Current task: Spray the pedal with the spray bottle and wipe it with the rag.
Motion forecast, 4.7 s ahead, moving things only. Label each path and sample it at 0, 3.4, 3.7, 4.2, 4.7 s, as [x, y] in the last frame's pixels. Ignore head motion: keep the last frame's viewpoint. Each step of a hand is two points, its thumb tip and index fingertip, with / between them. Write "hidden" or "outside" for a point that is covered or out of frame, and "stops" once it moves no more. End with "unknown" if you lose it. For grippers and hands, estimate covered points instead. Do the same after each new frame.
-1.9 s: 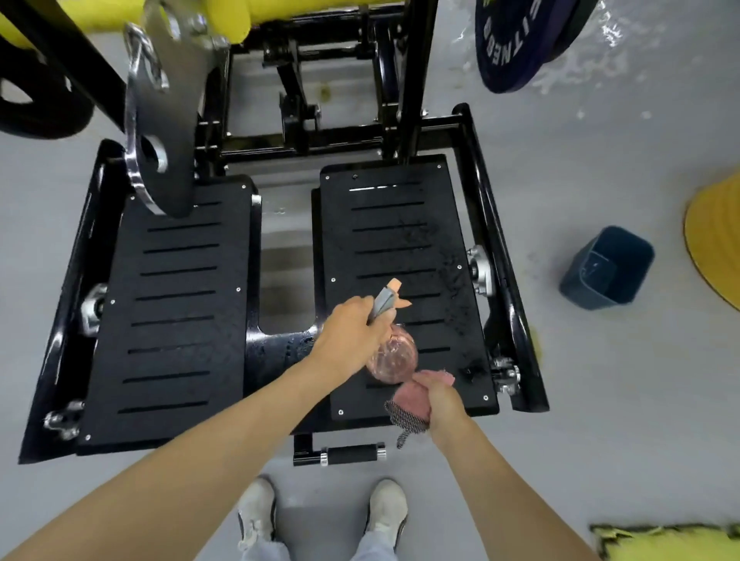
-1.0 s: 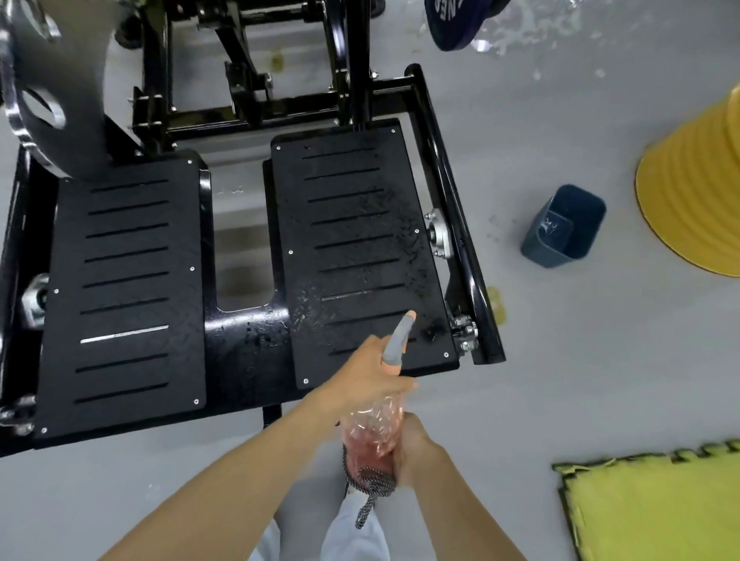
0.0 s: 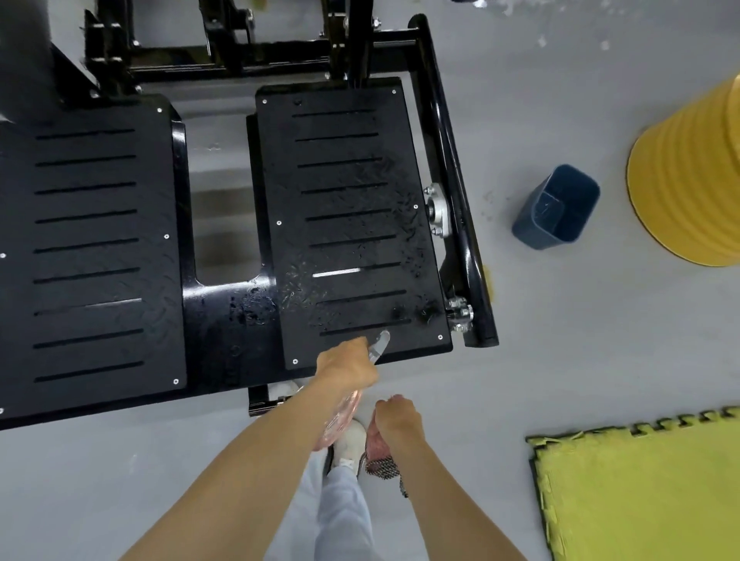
clear pink spray bottle: [343, 411] [193, 330] [187, 321] [194, 325] [194, 325]
pink rag with dark mesh side: [379, 451] [298, 328] [282, 333] [297, 328] [426, 267]
left hand: [364, 369]/[366, 356] [190, 299]/[176, 307] [195, 322]/[178, 309] [247, 372]/[253, 381] [446, 240]/[431, 267]
right hand: [386, 406]/[386, 409] [287, 326]/[293, 327] [272, 341]/[278, 350] [301, 316]/[302, 296] [430, 278]/[422, 267]

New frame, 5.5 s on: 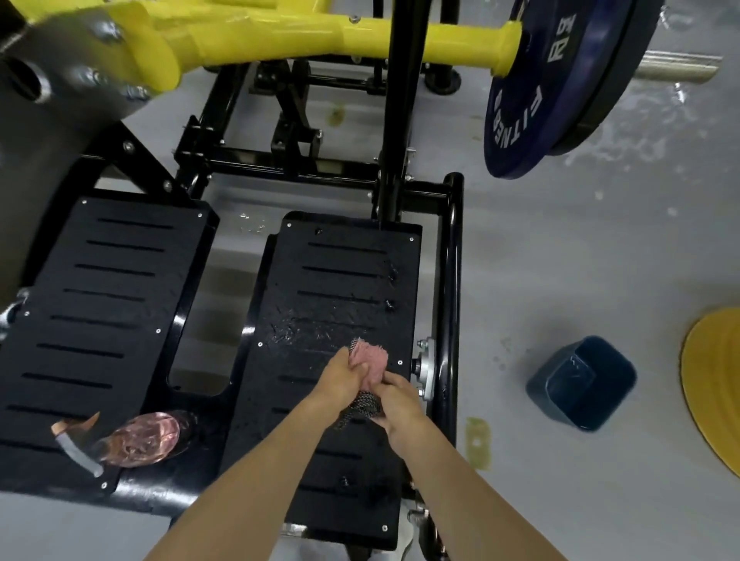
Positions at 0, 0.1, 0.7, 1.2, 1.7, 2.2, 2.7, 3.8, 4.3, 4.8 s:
pink rag with dark mesh side: [367, 372] [373, 362] [317, 322] [317, 290] [298, 220] [327, 236] [299, 226] [384, 240] [415, 249] [391, 239]
left hand: [361, 365]/[362, 362] [366, 349]/[364, 350] [316, 304]/[310, 309] [315, 279]/[311, 287] [293, 227]/[288, 226] [310, 254]/[320, 225] [287, 249]/[293, 220] [362, 255]/[383, 227] [393, 252]/[420, 235] [369, 259]/[389, 229]
right hand: [366, 377]/[368, 373] [373, 367]/[374, 364] [361, 352]/[361, 346] [365, 304]/[359, 307] [390, 264]/[397, 249] [391, 272]/[410, 252] [398, 274]/[413, 255] [412, 268]/[431, 255] [420, 273]/[435, 261] [415, 276]/[431, 262]

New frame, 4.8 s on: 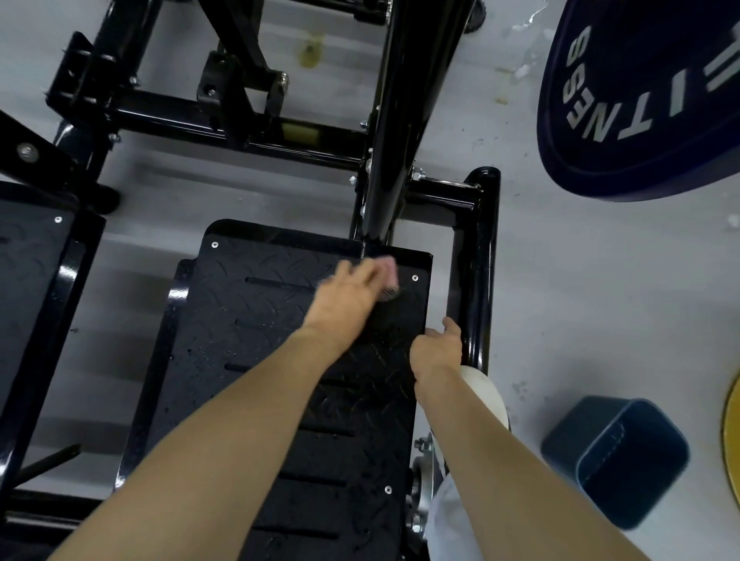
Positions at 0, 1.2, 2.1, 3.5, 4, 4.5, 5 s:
pink rag with dark mesh side: [384, 279] [329, 282] [239, 307] [290, 350] [274, 341] [379, 383] [417, 362]
left hand: [346, 310]/[381, 261] [307, 320]/[321, 264] [199, 343]/[229, 285] [270, 383]/[285, 326] [253, 384]/[264, 325] [353, 407]/[390, 364] [383, 379]/[426, 344]
right hand: [420, 349]/[444, 318] [402, 355]/[425, 310] [367, 357]/[393, 305] [373, 411]/[392, 345] [389, 406]/[415, 366] [401, 400]/[419, 364] [428, 392]/[397, 386]

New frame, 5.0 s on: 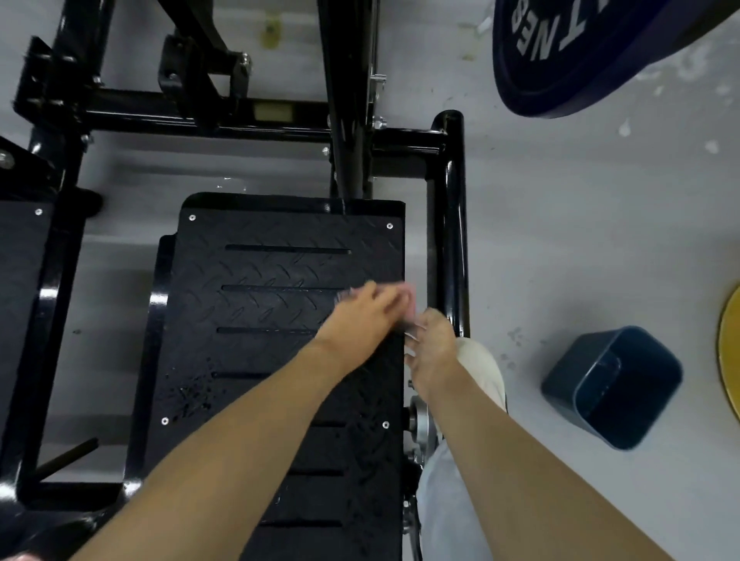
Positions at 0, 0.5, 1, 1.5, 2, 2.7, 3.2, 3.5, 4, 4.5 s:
pink rag with dark mesh side: [399, 303] [398, 302] [275, 296] [197, 314] [170, 335] [269, 363] [293, 345] [329, 346] [379, 306] [370, 418]
left hand: [368, 323]/[405, 285] [373, 322]/[395, 280] [256, 337]/[261, 286] [187, 362]/[183, 306] [158, 386]/[151, 327] [249, 400]/[266, 342] [279, 386]/[285, 328] [296, 369]/[328, 324] [347, 329]/[379, 287] [331, 406]/[393, 403]
right hand: [411, 328]/[380, 325] [431, 297]/[406, 307] [390, 338]/[399, 318] [363, 352]/[392, 311] [351, 358]/[375, 311] [361, 364]/[388, 316] [393, 395]/[392, 365] [406, 399]/[387, 372] [408, 388]/[383, 378] [406, 394]/[399, 353]

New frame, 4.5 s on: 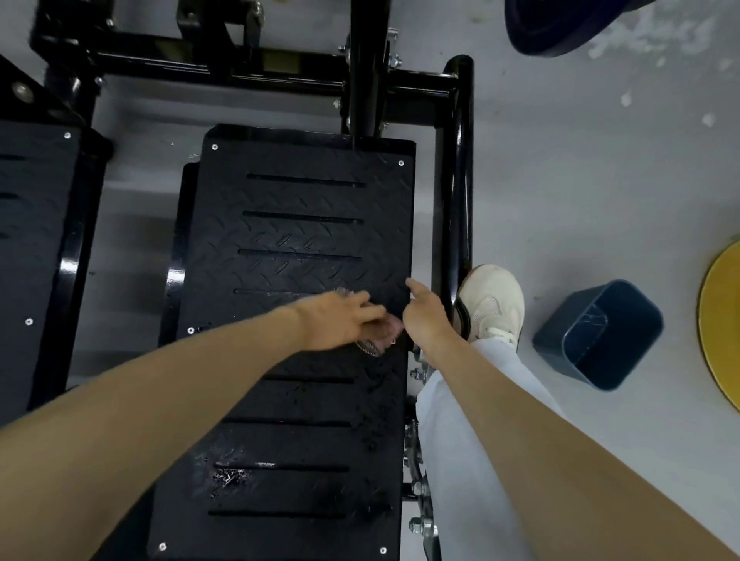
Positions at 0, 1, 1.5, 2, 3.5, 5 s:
pink rag with dark mesh side: [379, 331] [349, 335] [295, 327] [218, 320] [339, 309] [232, 351]
left hand: [344, 320]/[400, 319] [317, 357]/[356, 311] [273, 360]/[292, 305] [204, 363]/[211, 305] [320, 348]/[337, 298] [214, 400]/[224, 336]
right hand: [413, 309]/[406, 278] [391, 380]/[388, 319] [373, 374]/[369, 313] [372, 377]/[372, 317] [388, 399]/[391, 356] [356, 415]/[369, 349]

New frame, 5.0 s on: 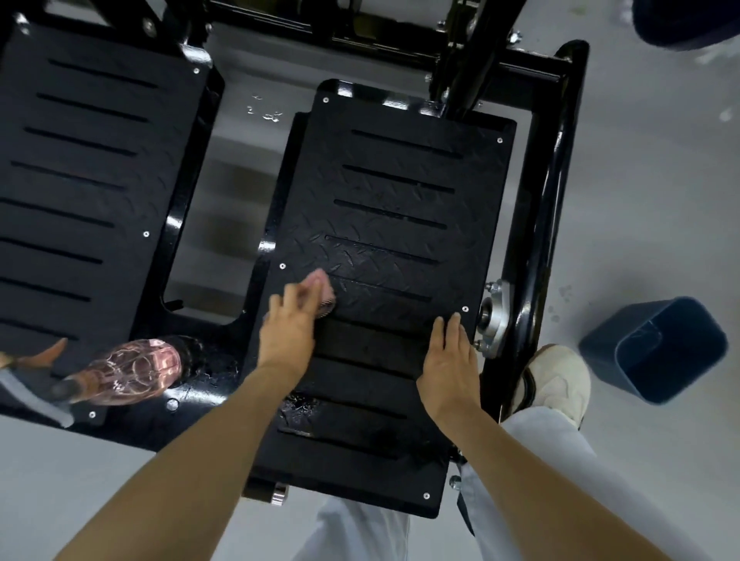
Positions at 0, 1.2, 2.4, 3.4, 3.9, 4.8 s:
pink rag with dark mesh side: [318, 291] [271, 310] [454, 277] [447, 398] [444, 428] [311, 369]
left hand: [296, 333]/[314, 276] [263, 355]/[265, 303] [419, 300]/[455, 260] [414, 395]/[469, 384] [416, 425]/[467, 409] [300, 406]/[300, 356]
right hand: [424, 370]/[446, 312] [426, 391]/[442, 336] [477, 384]/[479, 368] [465, 415]/[470, 396] [461, 419]/[463, 395] [444, 421]/[472, 375]

